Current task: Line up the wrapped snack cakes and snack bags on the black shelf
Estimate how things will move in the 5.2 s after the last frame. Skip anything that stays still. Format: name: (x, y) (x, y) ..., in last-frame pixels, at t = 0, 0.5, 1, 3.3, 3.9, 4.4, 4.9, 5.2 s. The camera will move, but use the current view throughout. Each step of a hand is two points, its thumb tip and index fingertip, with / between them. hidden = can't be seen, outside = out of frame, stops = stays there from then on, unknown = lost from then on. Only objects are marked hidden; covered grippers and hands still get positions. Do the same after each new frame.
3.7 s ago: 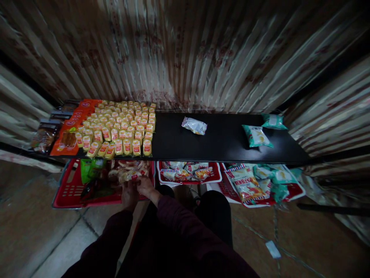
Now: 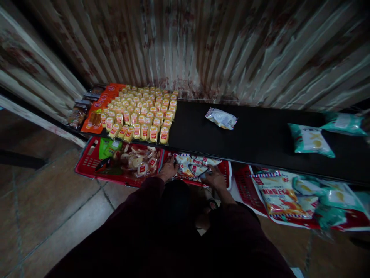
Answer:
white snack bag with striped edges: hidden hidden hidden (201, 171) (190, 168) (190, 168) (190, 168) (190, 172)
left hand: (177, 165)/(175, 156) (178, 163)/(177, 156) (193, 165)/(191, 157) (185, 174)/(182, 176) (185, 169)/(182, 165) (187, 166)/(184, 161) (191, 164)/(186, 161) (191, 165)/(188, 161)

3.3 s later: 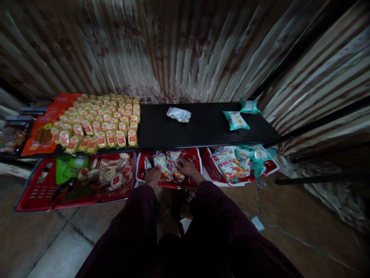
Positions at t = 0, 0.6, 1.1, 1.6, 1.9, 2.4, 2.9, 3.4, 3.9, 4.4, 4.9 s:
white snack bag with striped edges: (173, 162) (163, 162) (162, 162) (162, 161) (163, 164) (164, 166) (167, 162) (163, 158) (165, 158) (164, 136) (161, 128)
left hand: (159, 169)/(158, 171) (158, 164)/(156, 162) (160, 161)/(156, 158) (162, 157)/(158, 157) (162, 158)/(159, 156) (160, 157)/(160, 158) (164, 167)/(162, 159) (159, 163)/(157, 157) (162, 165)/(162, 159) (160, 144)/(157, 139) (157, 137)/(153, 130)
right hand: (175, 164)/(176, 160) (172, 157)/(171, 156) (166, 157)/(166, 158) (167, 155)/(165, 156) (167, 155)/(165, 157) (171, 155)/(169, 159) (175, 152)/(173, 156) (172, 160)/(169, 157) (173, 161)/(172, 155) (172, 143)/(171, 137) (168, 132)/(167, 130)

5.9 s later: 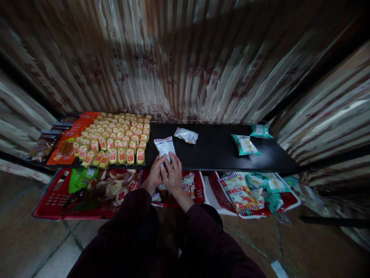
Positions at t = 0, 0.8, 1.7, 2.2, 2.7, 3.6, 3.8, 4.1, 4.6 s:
white snack bag with striped edges: (165, 151) (166, 143) (171, 134) (170, 138) (164, 133) (162, 123) (159, 122) stops
left hand: (167, 158)/(167, 155) (168, 149)/(166, 145) (166, 145)/(168, 139) (163, 148)/(163, 142) (158, 143)/(159, 136) (160, 129)/(160, 126) stops
right hand: (163, 168)/(163, 158) (173, 154)/(173, 145) (172, 144)/(171, 140) (172, 143)/(170, 145) (168, 138)/(170, 135) (164, 128)/(165, 126) (162, 126)/(164, 125) stops

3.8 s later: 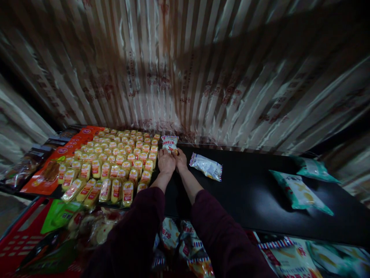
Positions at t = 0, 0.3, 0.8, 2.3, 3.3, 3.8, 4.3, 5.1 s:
white snack bag with striped edges: (206, 167) (206, 167) (206, 167) (200, 162) (184, 186) (185, 204) (192, 200) (188, 191)
left hand: (170, 153)/(168, 150) (170, 152)/(169, 150) (170, 152)/(169, 147) (188, 169)/(189, 164) (175, 186)/(176, 184) (165, 200)/(172, 194) (187, 207)/(182, 189) (186, 200)/(178, 181)
right hand: (173, 150)/(174, 148) (170, 149)/(175, 146) (170, 150)/(173, 146) (202, 166)/(206, 156) (190, 201)/(190, 182) (186, 213)/(191, 194) (199, 203)/(192, 198) (197, 202)/(196, 184)

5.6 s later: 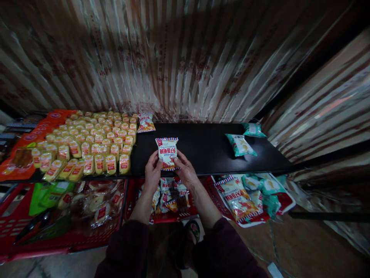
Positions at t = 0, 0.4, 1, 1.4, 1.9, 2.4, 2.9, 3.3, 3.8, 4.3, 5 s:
white snack bag with striped edges: (167, 153) (162, 148) (163, 145) (158, 145) (154, 149) (153, 149) (155, 149) (158, 148) (162, 149) (161, 143) (148, 133)
left hand: (162, 159)/(159, 151) (157, 157)/(152, 147) (159, 154)/(158, 147) (163, 154)/(158, 146) (156, 154)/(156, 150) (153, 153)/(154, 149) (151, 153)/(155, 148) (150, 151)/(154, 146) (156, 152)/(154, 145) (155, 153)/(156, 143) (151, 145)/(149, 138)
right hand: (175, 159)/(175, 150) (169, 157)/(170, 149) (173, 156)/(172, 146) (164, 164)/(165, 149) (165, 164)/(161, 153) (163, 165)/(161, 152) (157, 169)/(159, 154) (154, 171)/(165, 150) (156, 164)/(168, 149) (158, 153)/(166, 144) (153, 139)/(155, 133)

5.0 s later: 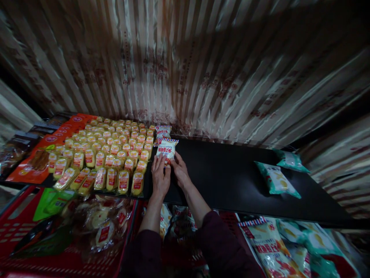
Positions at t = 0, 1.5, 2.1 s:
right hand: (170, 158)/(172, 150) (167, 155)/(169, 148) (171, 147)/(175, 143)

